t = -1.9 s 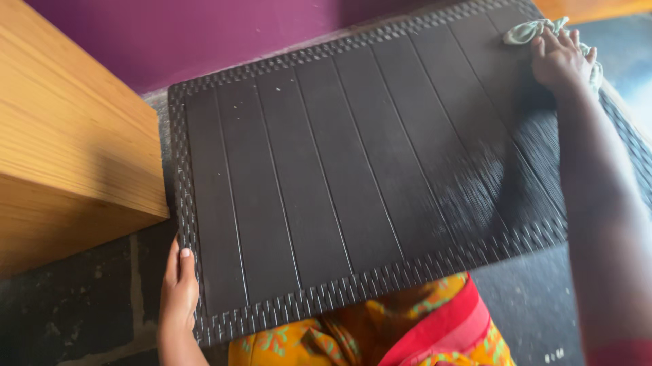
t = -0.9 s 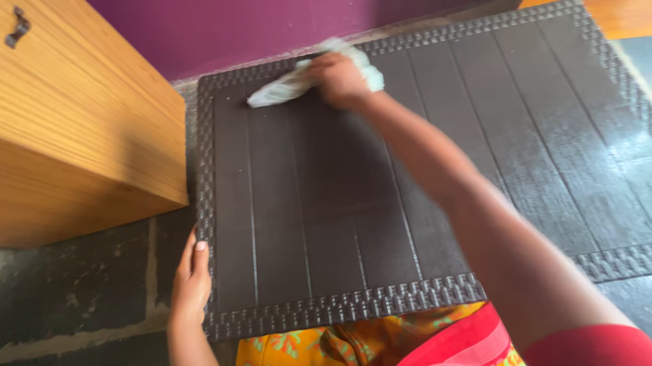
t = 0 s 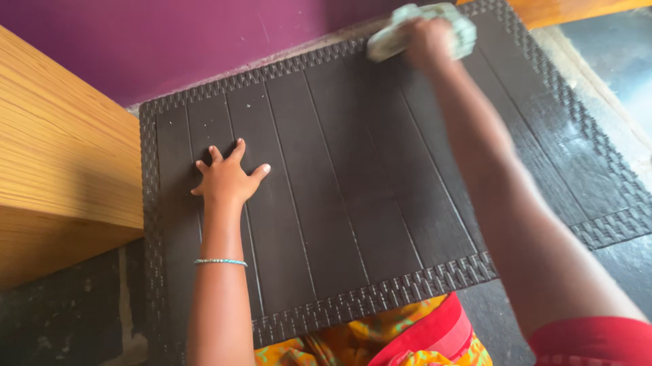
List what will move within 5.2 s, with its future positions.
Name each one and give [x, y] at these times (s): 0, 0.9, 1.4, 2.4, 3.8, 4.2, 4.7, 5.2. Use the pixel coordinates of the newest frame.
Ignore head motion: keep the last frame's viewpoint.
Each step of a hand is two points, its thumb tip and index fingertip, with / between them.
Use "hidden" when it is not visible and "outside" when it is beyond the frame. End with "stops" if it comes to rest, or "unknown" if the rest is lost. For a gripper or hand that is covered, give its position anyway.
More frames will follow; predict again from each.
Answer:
pale green cloth: [423, 30] [416, 34] [504, 32] [383, 79] [225, 226] [189, 195] [284, 78] [523, 72]
left hand: [270, 172]/[241, 143] [273, 172]/[244, 140] [282, 169]/[251, 141] [171, 237]/[153, 218] [181, 226]/[168, 208] [170, 231]/[165, 215] [162, 233]/[157, 215] [162, 224]/[156, 207]
right hand: [413, 45]/[410, 37] [419, 50]/[410, 37] [471, 64]/[484, 25] [347, 100]/[344, 71] [225, 273]/[211, 228] [179, 208]/[165, 182] [282, 84]/[279, 59] [514, 80]/[529, 53]

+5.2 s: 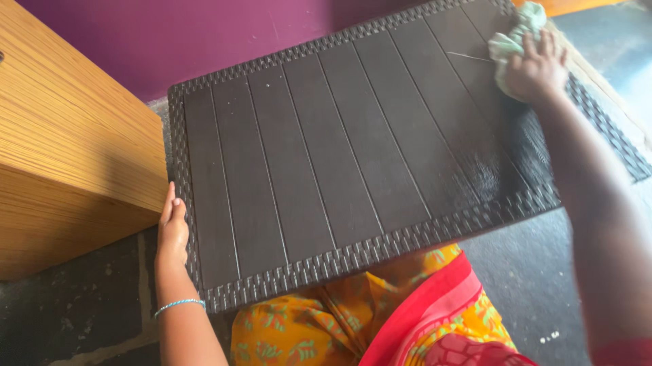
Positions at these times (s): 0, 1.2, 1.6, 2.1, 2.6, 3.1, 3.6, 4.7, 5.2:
pale green cloth: [522, 51] [289, 235] [563, 122] [616, 128] [461, 54] [170, 171] [169, 110] [173, 111] [336, 39]
left hand: [179, 197]/[173, 182] [173, 195]/[167, 179] [177, 191]/[171, 176] [180, 192]/[181, 203] [177, 199]/[182, 200] [157, 205]/[172, 212] [166, 215]/[175, 217] [168, 213]/[180, 215] [164, 211]/[174, 214]
right hand: [513, 58]/[527, 33] [308, 263]/[293, 227] [553, 155]/[562, 149] [610, 131]/[631, 103] [426, 68]/[446, 36] [163, 194]/[151, 171] [155, 118]/[145, 92] [165, 110]/[154, 93] [341, 42]/[324, 31]

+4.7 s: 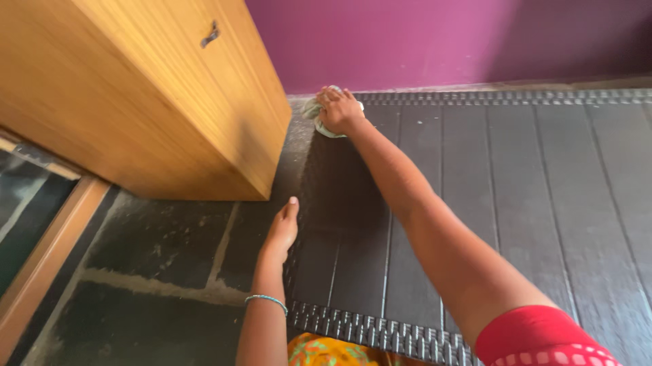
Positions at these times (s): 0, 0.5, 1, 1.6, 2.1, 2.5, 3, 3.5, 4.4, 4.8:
pale green cloth: [330, 112] [518, 107] [396, 99] [567, 97] [647, 122] [376, 161] outside outside [403, 304] [282, 253]
left hand: [295, 199]/[296, 202] [290, 194]/[291, 198] [297, 190]/[296, 194] [289, 182]/[286, 190] [279, 186]/[274, 193] [280, 189]/[278, 199] [277, 188]/[272, 196] [291, 185]/[285, 191] [275, 211]/[280, 206] [276, 215]/[284, 218]
right hand: [326, 110]/[323, 92] [521, 112]/[508, 95] [382, 95]/[372, 94] [575, 102]/[558, 90] [605, 125]/[618, 107] [373, 178]/[361, 154] [635, 131]/outside outside [395, 358]/[373, 308] [272, 279]/[257, 247]

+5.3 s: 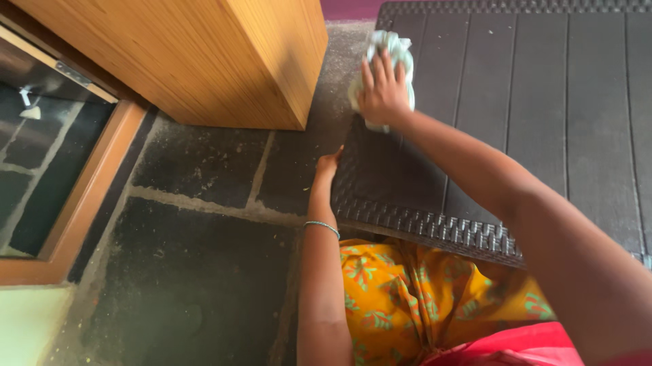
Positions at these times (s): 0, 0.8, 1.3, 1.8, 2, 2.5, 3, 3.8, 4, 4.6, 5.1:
pale green cloth: [384, 77] [384, 52] [386, 65] [398, 55] [406, 17] [471, 4] [518, 8] [517, 19] [512, 17] [506, 20] outside
left hand: [346, 143]/[342, 162] [337, 141]/[340, 156] [347, 114]/[345, 122] [349, 114]/[348, 122] [347, 116]/[345, 125] [343, 117]/[338, 126] [349, 111]/[345, 125] [352, 115]/[348, 125] [351, 114]/[348, 126] [347, 114]/[340, 126] [345, 112]/[340, 122]
right hand: [358, 92]/[364, 58] [365, 56]/[372, 25] [372, 78]/[368, 50] [392, 60]/[389, 38] [395, 19]/outside [479, 9]/outside [510, 2]/outside [499, 10]/outside [492, 13]/outside [497, 23]/[489, 4] outside

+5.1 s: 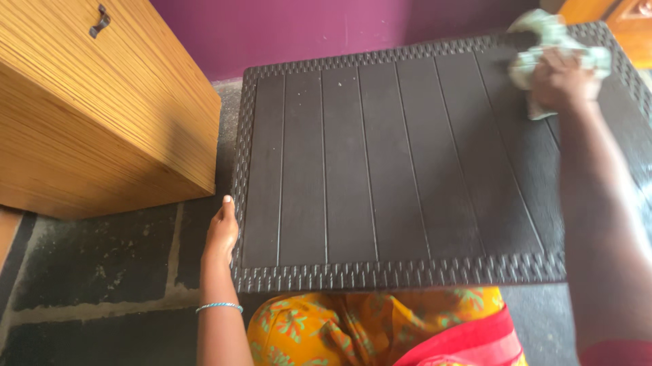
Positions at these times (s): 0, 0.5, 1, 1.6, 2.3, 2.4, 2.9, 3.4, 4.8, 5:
pale green cloth: [552, 61] [540, 114] [315, 220] outside [357, 254] [323, 261] [211, 238] [229, 129] [523, 53] [547, 59]
left hand: [227, 198]/[231, 204] [224, 189]/[229, 192] [218, 188]/[223, 192] [221, 184]/[219, 192] [203, 212]/[206, 220] [198, 225]/[218, 219] [222, 233]/[229, 223] [224, 191]/[213, 191] [213, 192]/[213, 196] [215, 188]/[214, 193]
right hand: [537, 72]/[540, 58] [477, 143]/[501, 101] [310, 268]/[295, 237] outside [344, 312]/[322, 280] [317, 319]/[286, 292] [193, 262]/[185, 249] [209, 119]/[216, 118] [522, 57]/[518, 36] [553, 73]/[552, 51]

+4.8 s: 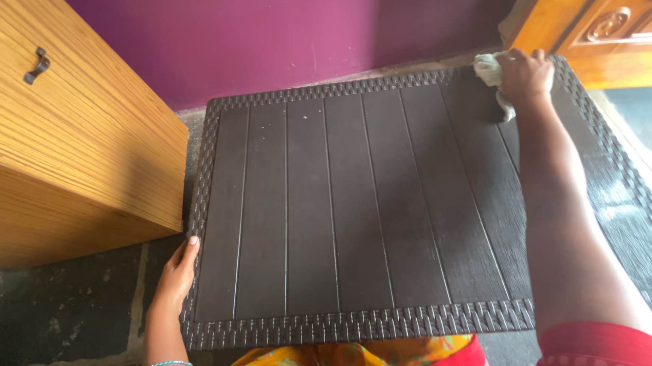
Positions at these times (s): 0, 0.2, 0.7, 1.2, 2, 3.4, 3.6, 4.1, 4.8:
pale green cloth: [505, 79] [528, 85] [594, 164] [550, 177] [629, 168] hidden hidden hidden hidden
left hand: [193, 239]/[194, 240] [195, 235]/[194, 237] [197, 231]/[200, 229] [189, 218]/[192, 220] [166, 247]/[166, 249] unknown
right hand: [505, 83]/[500, 63] [535, 98]/[533, 77] [573, 185]/[588, 168] [539, 215]/[558, 189] [608, 236]/[622, 193] unknown

